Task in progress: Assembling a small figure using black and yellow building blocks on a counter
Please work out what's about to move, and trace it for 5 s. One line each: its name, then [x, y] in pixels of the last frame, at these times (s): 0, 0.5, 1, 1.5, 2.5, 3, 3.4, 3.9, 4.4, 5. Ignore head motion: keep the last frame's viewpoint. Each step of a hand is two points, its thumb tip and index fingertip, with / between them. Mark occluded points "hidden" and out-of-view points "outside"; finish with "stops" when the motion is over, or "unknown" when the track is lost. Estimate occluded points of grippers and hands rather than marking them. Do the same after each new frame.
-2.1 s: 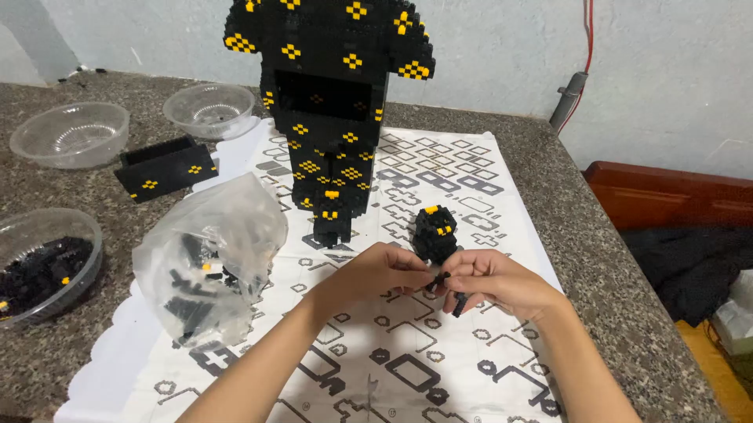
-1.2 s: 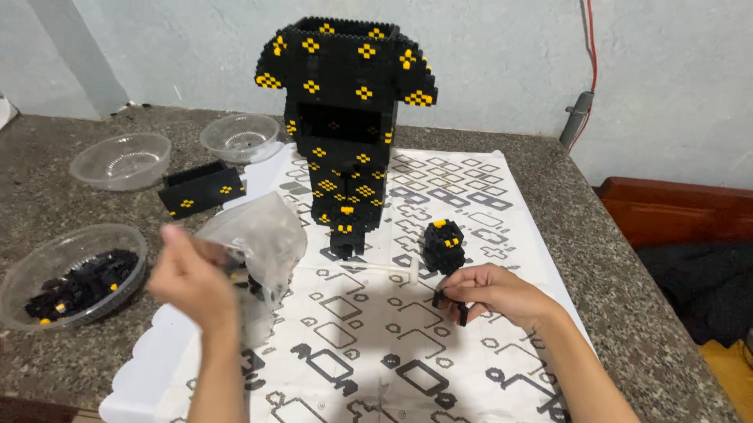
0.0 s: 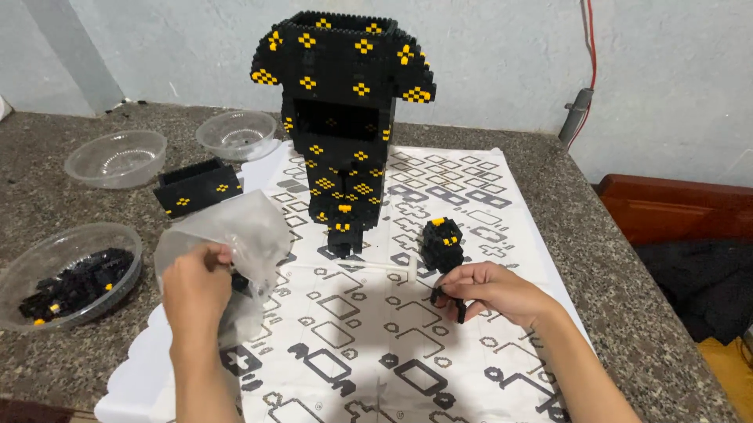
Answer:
small black and yellow block assembly: [448, 300] [449, 300] [450, 297] [454, 291] [456, 268] [446, 265] [445, 265] [443, 267] [449, 273] [462, 278]
left hand: [216, 266]/[228, 256] [222, 285]/[235, 269] [218, 276]/[231, 259] [386, 263]/[396, 253] [420, 243]/[422, 234] [430, 252]/[432, 244] [431, 254]/[434, 247] [431, 253]/[435, 248] [432, 257]/[437, 252] [434, 264]/[440, 252]
right hand: [446, 289]/[438, 292] [448, 290]/[440, 293] [448, 288]/[439, 290] [456, 290]/[442, 276] [459, 260]/[450, 250] [454, 258]/[448, 250] [455, 261]/[452, 253] [451, 270]/[446, 246] [465, 274]/[454, 254] [480, 272]/[463, 255]

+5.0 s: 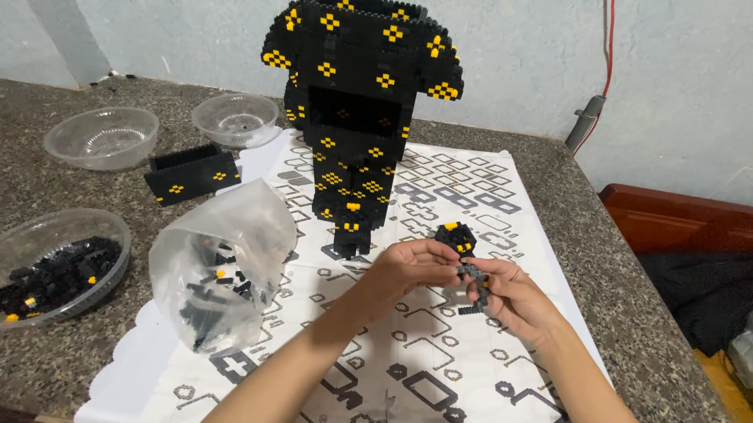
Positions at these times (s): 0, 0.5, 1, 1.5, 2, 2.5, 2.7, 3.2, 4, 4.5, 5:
small black and yellow block assembly: [475, 287] [472, 291] [470, 293] [466, 291] [458, 302] [458, 306] [459, 307] [463, 308] [456, 307] [459, 313] [465, 313]
small white plastic hammer: hidden hidden hidden hidden [412, 275] [431, 295] [434, 293] [448, 300] [450, 290] [465, 295] [484, 293]
left hand: [452, 273]/[457, 260] [453, 275]/[450, 262] [456, 274]/[447, 262] [455, 273]/[440, 261] [404, 282]/[405, 274] [434, 296]/[442, 293] [423, 305]/[437, 300] [445, 305]/[452, 306] [449, 289]/[451, 292] [467, 297]/[461, 298] [476, 294]/[482, 288]
right hand: [490, 280]/[473, 261] [486, 284]/[471, 265] [484, 285]/[469, 267] [481, 281]/[464, 266] [460, 302]/[453, 290] [470, 327]/[453, 294] [472, 326]/[457, 293] [469, 325]/[454, 291] [468, 328]/[453, 290] [473, 337]/[457, 285] [471, 338]/[455, 291]

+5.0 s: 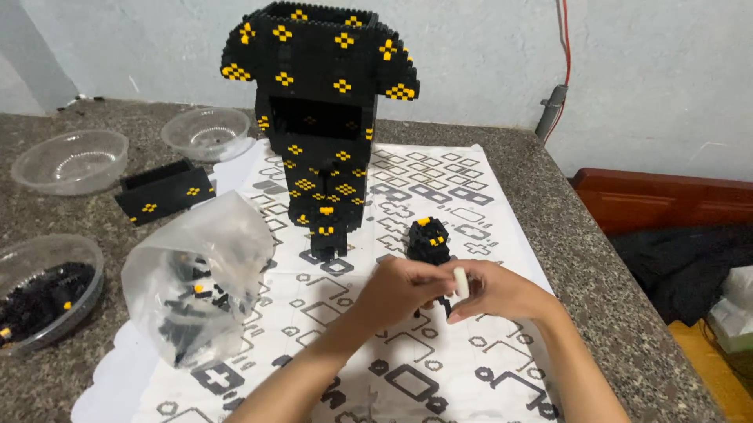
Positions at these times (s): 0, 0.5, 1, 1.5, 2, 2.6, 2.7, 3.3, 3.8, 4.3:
small black and yellow block assembly: [440, 304] [446, 306] [432, 302] [433, 302] [434, 301] [442, 291] [443, 289] [441, 288] [442, 277] [445, 268]
small white plastic hammer: [454, 283] [450, 295] [437, 274] [417, 280] [412, 299] [392, 272] [393, 273] hidden hidden hidden
left hand: [448, 285]/[453, 279] [446, 296]/[452, 290] [441, 278]/[446, 275] [417, 286]/[423, 280] [412, 307]/[416, 297] [393, 274]/[401, 273] [397, 274]/[404, 270] [422, 288]/[424, 286] [425, 290]/[424, 274] [420, 280]/[423, 265]
right hand: [447, 329]/[429, 285] [445, 327]/[430, 282] [448, 324]/[441, 291] [449, 323]/[431, 281] [450, 324]/[431, 281] [451, 323]/[435, 285] [454, 320]/[439, 286] [450, 308]/[431, 281] [453, 292]/[437, 268] [459, 268]/[442, 250]

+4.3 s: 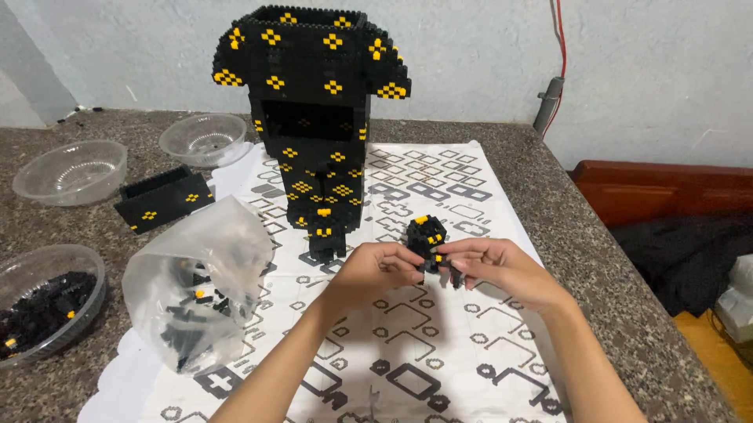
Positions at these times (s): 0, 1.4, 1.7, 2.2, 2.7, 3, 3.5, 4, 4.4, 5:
translucent plastic bag of blocks: [196, 282] [213, 272] [219, 267] [223, 259] [222, 262] [217, 267] stops
tiny black building block: hidden hidden hidden hidden hidden hidden [385, 251] [387, 240] [401, 240] [407, 255]
left hand: [419, 279]/[422, 263] [225, 278]/[252, 262] [226, 280]/[258, 262] [229, 271]/[258, 257] [228, 267]/[255, 253] [273, 223]/[284, 201] [386, 246]/[393, 227] [387, 248]/[387, 227] [397, 250]/[397, 231] [404, 251]/[408, 243]
right hand: [457, 265]/[441, 248] [438, 269]/[424, 251] [440, 268]/[428, 249] [442, 263]/[430, 245] [444, 263]/[432, 244] [442, 264]/[433, 246] [442, 262]/[431, 251] [446, 260]/[436, 253] [447, 262]/[439, 257] [445, 261]/[433, 254]

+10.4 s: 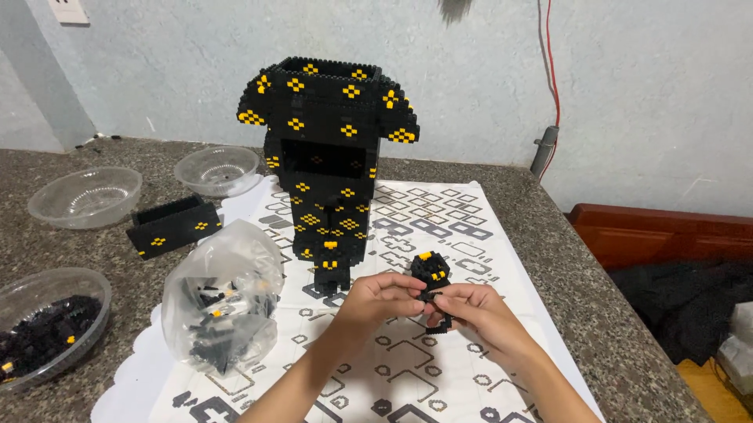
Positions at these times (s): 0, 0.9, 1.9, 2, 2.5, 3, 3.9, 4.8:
small black and yellow block assembly: [437, 311] [438, 315] [440, 318] [440, 318] [441, 318] [443, 322] [446, 333] [445, 339]
small white plastic hammer: hidden hidden hidden hidden hidden hidden [394, 308] [437, 315]
left hand: [419, 307]/[425, 288] [422, 313]/[428, 292] [425, 317]/[426, 296] [425, 316]/[428, 295] [424, 316]/[428, 295] [425, 320]/[427, 300] [388, 314]/[387, 308] [425, 317]/[443, 313]
right hand: [436, 300]/[427, 306] [436, 304]/[427, 311] [436, 308]/[426, 308] [437, 307]/[427, 308] [440, 303]/[428, 318] [441, 309]/[432, 320] [447, 339]/[442, 320] [447, 336]/[438, 319]

